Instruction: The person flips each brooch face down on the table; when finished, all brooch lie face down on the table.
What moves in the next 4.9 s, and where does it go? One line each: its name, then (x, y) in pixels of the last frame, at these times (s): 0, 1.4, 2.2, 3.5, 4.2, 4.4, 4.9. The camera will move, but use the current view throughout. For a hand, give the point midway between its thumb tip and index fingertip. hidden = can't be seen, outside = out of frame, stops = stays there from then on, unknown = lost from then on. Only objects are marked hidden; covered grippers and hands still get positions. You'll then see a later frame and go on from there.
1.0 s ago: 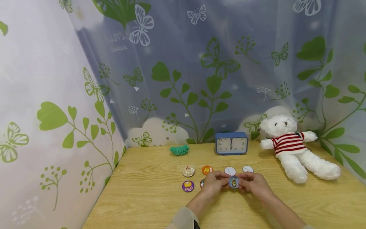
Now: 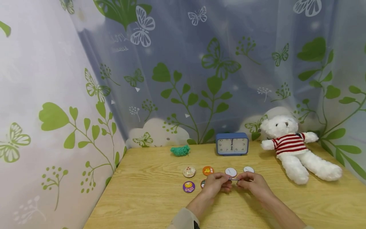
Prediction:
left hand: (228, 174) (227, 177) (227, 179) (228, 180) (224, 178) (218, 175) (200, 174)
right hand: (234, 177) (234, 180) (235, 180) (236, 176) (235, 172) (232, 171) (219, 174)

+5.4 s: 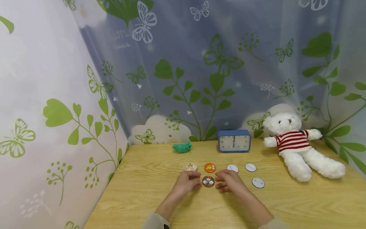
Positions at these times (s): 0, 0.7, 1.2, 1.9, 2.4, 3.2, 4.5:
dark brooch with red and white pattern: (208, 181) (210, 182) (210, 180) (210, 177) stops
left hand: (200, 175) (205, 177) (205, 176) (205, 172) (207, 171) (208, 168) (207, 170)

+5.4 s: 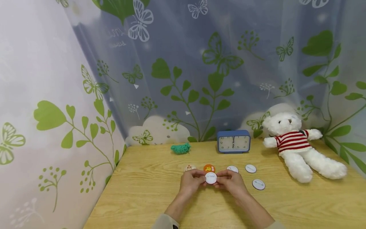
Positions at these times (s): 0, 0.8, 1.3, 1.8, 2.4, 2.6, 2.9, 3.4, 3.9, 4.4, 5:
left hand: (205, 173) (205, 176) (205, 176) (205, 176) (206, 176) (205, 173) (204, 165) stops
right hand: (214, 173) (215, 176) (215, 175) (214, 175) (216, 174) (216, 171) (215, 163) (216, 160) (214, 161) stops

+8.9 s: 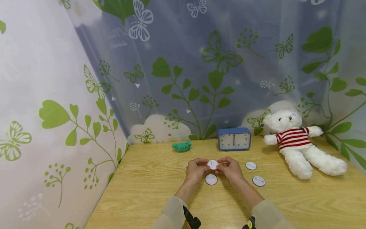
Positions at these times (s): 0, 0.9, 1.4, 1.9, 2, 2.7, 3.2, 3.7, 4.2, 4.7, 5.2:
left hand: (208, 162) (207, 162) (206, 162) (206, 162) (206, 162) (206, 162) (204, 160) (192, 156) (182, 157) (181, 160) (183, 161)
right hand: (215, 162) (215, 163) (216, 162) (217, 161) (216, 161) (217, 162) (215, 158) (208, 159) (201, 161) (198, 161) (197, 161)

